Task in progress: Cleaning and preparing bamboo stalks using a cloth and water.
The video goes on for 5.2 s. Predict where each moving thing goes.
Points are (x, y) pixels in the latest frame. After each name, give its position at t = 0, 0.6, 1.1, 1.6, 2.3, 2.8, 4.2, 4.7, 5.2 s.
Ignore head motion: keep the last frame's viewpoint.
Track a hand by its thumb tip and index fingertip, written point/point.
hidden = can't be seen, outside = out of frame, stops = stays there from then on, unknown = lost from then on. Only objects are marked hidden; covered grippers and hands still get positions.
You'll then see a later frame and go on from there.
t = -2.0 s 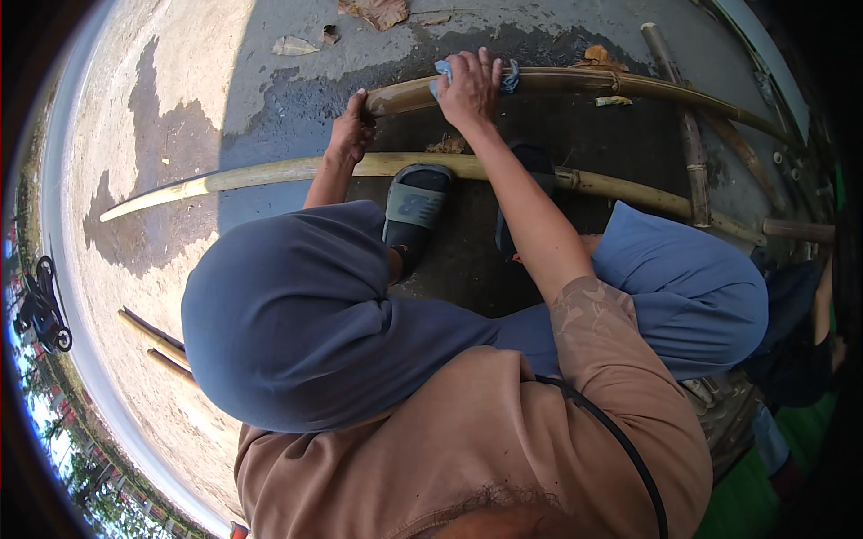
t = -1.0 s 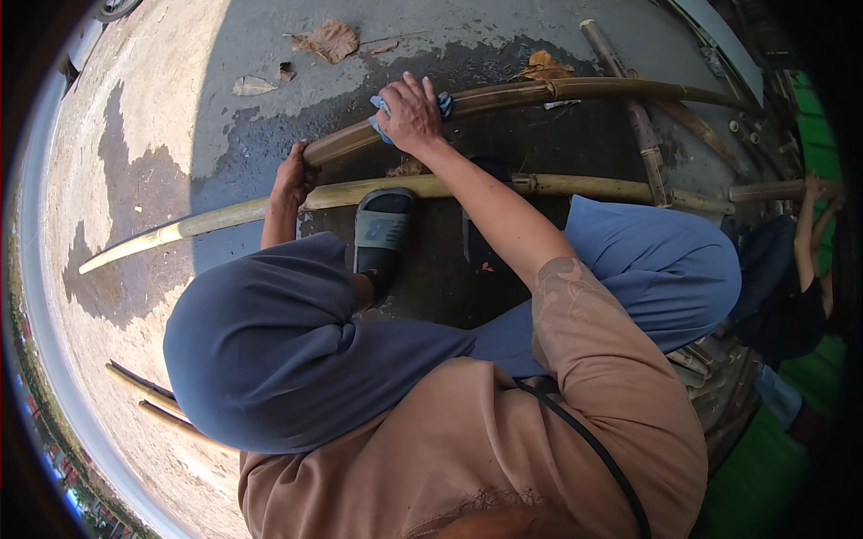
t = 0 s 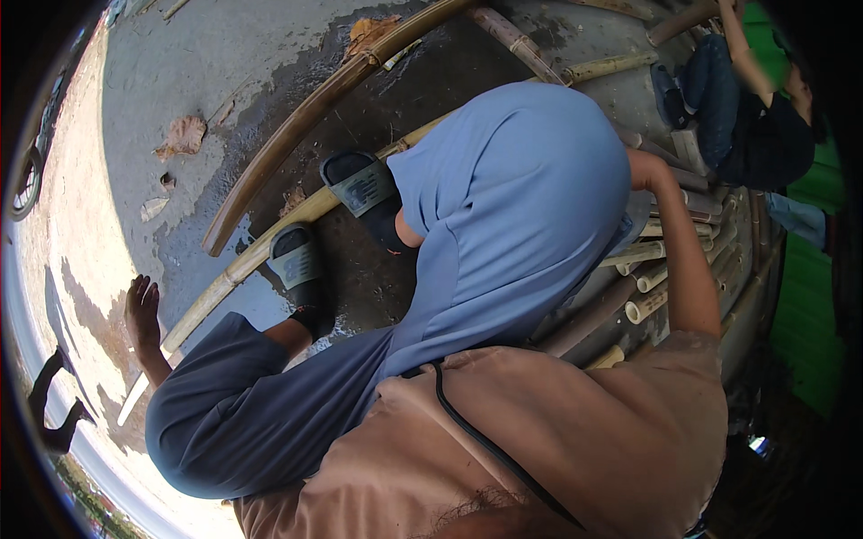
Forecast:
long wet brown bamboo pole: (353, 71) (353, 71) (353, 71) (353, 71) (353, 71) (353, 71) (366, 56) (359, 64) (382, 55)
blue speckled scouring pad: hidden hidden hidden hidden outside (141, 141) (209, 252) (288, 90) (323, 71)
left hand: (149, 291)/(141, 277) (152, 256)/(182, 234) (145, 264)/(174, 228) (79, 250)/(118, 219) (142, 89)/(197, 78) (152, 133)/(162, 127) (221, 229)/(219, 219) (209, 226)/(219, 218) (214, 227)/(228, 230)
right hand: (595, 179)/(594, 183) (426, 244)/(428, 242) (437, 231)/(436, 230) (627, 201)/(618, 179) unknown

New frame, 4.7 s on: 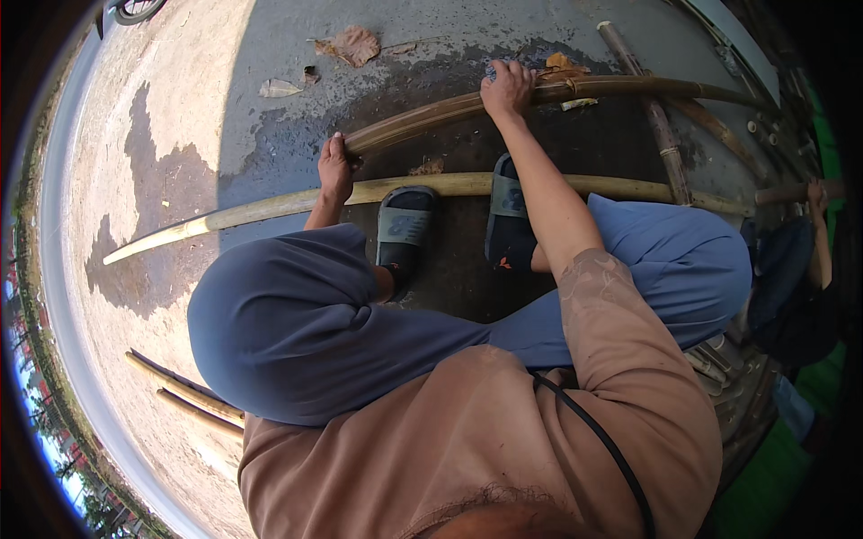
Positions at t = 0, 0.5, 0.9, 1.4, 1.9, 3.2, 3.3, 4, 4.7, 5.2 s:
long wet brown bamboo pole: (553, 90) (573, 95) (584, 100) (586, 94) (560, 98) (569, 102) (564, 98) (573, 103) (515, 114) (509, 111)
blue speckled scouring pad: (492, 71) (530, 78) (349, 144) (550, 78) (471, 82) (413, 112) (517, 80) (418, 111) (373, 137) (443, 106)
left hand: (346, 133)/(357, 133) (346, 137)/(355, 149) (350, 139)/(360, 134) (351, 141)/(358, 141) (334, 139)/(344, 153) (339, 142)/(349, 159) (332, 149)/(344, 161) (353, 152)/(358, 146) (294, 161)/(276, 152) (391, 176)/(375, 154)
right hand: (490, 82)/(498, 69) (533, 76)/(545, 70) (356, 148)/(358, 133) (542, 82)/(552, 75) (476, 86)/(482, 77) (412, 118)/(416, 106) (513, 83)/(521, 74) (421, 118)/(425, 106) (371, 146)/(372, 130) (441, 112)/(447, 105)

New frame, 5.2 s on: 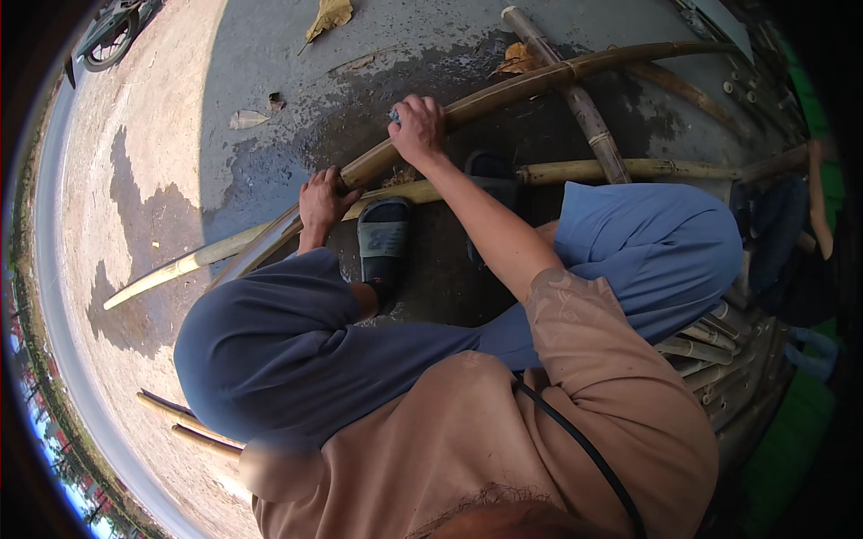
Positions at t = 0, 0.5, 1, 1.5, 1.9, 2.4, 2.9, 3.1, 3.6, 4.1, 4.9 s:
long wet brown bamboo pole: (465, 109) (455, 114) (423, 127) (441, 111) (448, 113) (450, 97) (447, 100) (441, 98) (430, 94) (428, 96) (438, 103)
blue speckled scouring pad: (396, 116) (554, 67) (411, 105) (321, 180) (533, 59) (387, 116) (296, 193) (354, 144) (329, 146) (314, 170) (292, 210)
left hand: (357, 194)/(338, 176) (342, 201)/(331, 176) (333, 205)/(315, 177) (336, 191)/(318, 174) (344, 204)/(335, 176) (305, 225)/(294, 191) (314, 208)/(294, 185) (304, 219)/(290, 196) (303, 210)/(283, 191) (304, 219)/(281, 201) (315, 222)/(291, 199)
right hand: (395, 123)/(400, 114) (546, 67)/(557, 61) (408, 110)/(409, 97) (324, 186)/(320, 170) (529, 62)/(536, 52) (387, 120)/(389, 112) (299, 202)/(301, 192) (353, 150)/(355, 139) (329, 154)/(333, 146) (468, 47)/(472, 38) (292, 213)/(296, 203)

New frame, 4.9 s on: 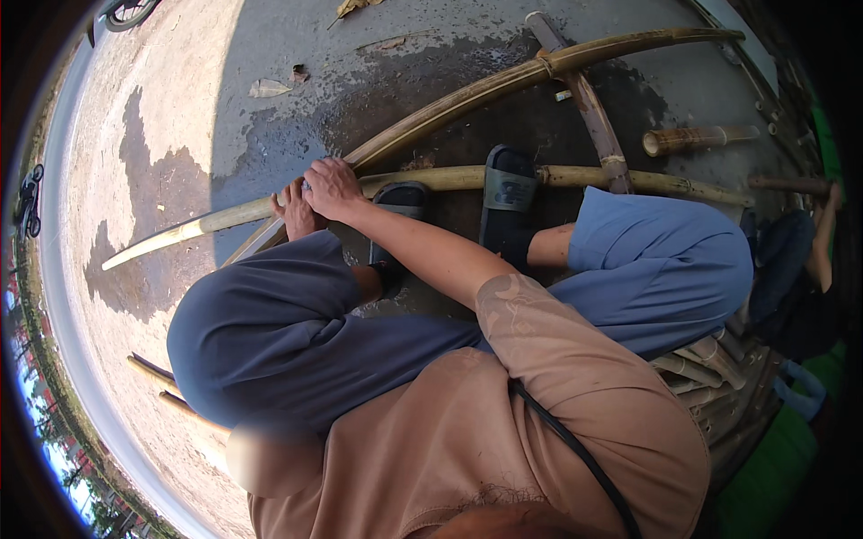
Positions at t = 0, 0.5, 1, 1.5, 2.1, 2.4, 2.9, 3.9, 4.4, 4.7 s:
long wet brown bamboo pole: (465, 98) (465, 88) (411, 96) (384, 136) (434, 124) (435, 125) (428, 131) (422, 115) (420, 113) (428, 122)
blue speckled scouring pad: (307, 186) (499, 49) hidden hidden (359, 145) (542, 96) (442, 115) (538, 88) (486, 90) (539, 96)
left hand: (328, 201)/(307, 175) (267, 244)/(241, 223) (344, 173)/(318, 140) (325, 193)/(310, 165) (366, 184)/(348, 153) (362, 177)/(349, 148) (370, 177)/(360, 148) (359, 173)/(339, 143) (331, 174)/(325, 149) (337, 185)/(330, 154)
right hand: (308, 189)/(313, 179) (497, 55)/(504, 50) (439, 60)/(447, 55) (439, 83)/(452, 81) (364, 146)/(368, 136) (536, 76)/(549, 71) (440, 97)/(448, 92) (518, 57)/(527, 57) (469, 67)/(484, 61) (513, 69)/(525, 63)

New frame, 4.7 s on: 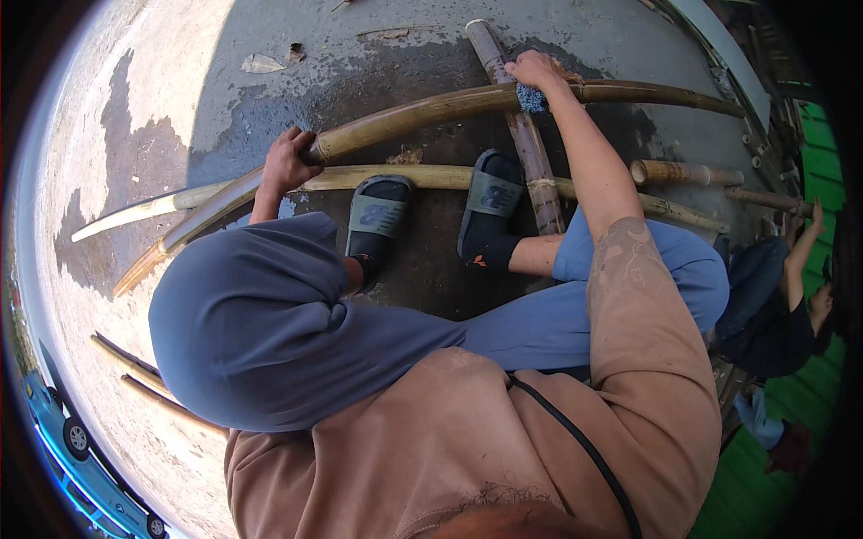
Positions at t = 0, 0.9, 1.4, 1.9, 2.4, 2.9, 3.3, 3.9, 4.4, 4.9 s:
long wet brown bamboo pole: (418, 112) (423, 115) (419, 112) (419, 112) (411, 117) (426, 113) (409, 108) (398, 114) (399, 119) (391, 113)
blue speckled scouring pad: (531, 97) (491, 109) (542, 96) (372, 149) (557, 99) (568, 99) (577, 99) (424, 110) (486, 105) (543, 105)
left hand: (318, 169)/(314, 137) (349, 162)/(336, 127) (306, 167)/(301, 144) (341, 158)/(334, 131) (332, 170)/(331, 133) (344, 167)/(329, 132) (331, 151)/(327, 119) (290, 170)/(286, 142) (307, 170)/(296, 134) (278, 176)/(270, 148)
right hand: (509, 68)/(521, 64) (486, 76)/(492, 78) (522, 63)/(531, 63) (364, 112)/(370, 104) (536, 68)/(544, 61) (341, 122)/(349, 112) (565, 69)/(578, 73) (415, 83)/(423, 79) (426, 90)/(435, 84) (532, 68)/(541, 67)

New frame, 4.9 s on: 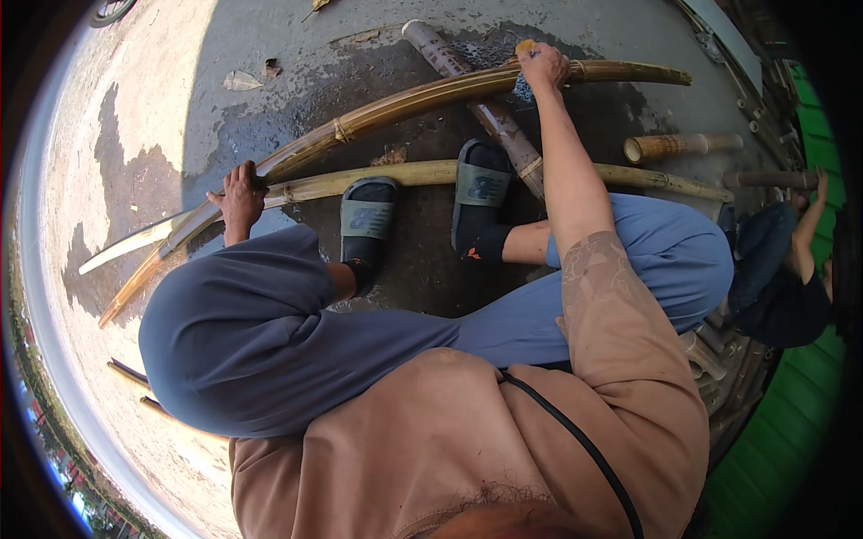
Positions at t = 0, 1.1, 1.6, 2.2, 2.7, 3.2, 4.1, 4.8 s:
long wet brown bamboo pole: (371, 116) (329, 139) (333, 125) (338, 139) (316, 153) (315, 149) (322, 140) (328, 150)
blue speckled scouring pad: (523, 88) (362, 146) (395, 117) (543, 82) (340, 156) (395, 121) (327, 168) (446, 120)
left hand: (266, 191)/(255, 165) (308, 171)/(296, 145) (314, 155)/(298, 126) (307, 176)/(294, 147) (304, 170)/(292, 149) (291, 173)/(285, 155) (316, 165)/(306, 133) (244, 210)/(239, 188)
right hand: (506, 51)/(516, 50) (342, 118)/(349, 112) (374, 80)/(382, 77) (522, 52)/(535, 57) (325, 122)/(334, 113) (378, 91)/(391, 81) (315, 131)/(321, 123) (426, 88)/(436, 81)

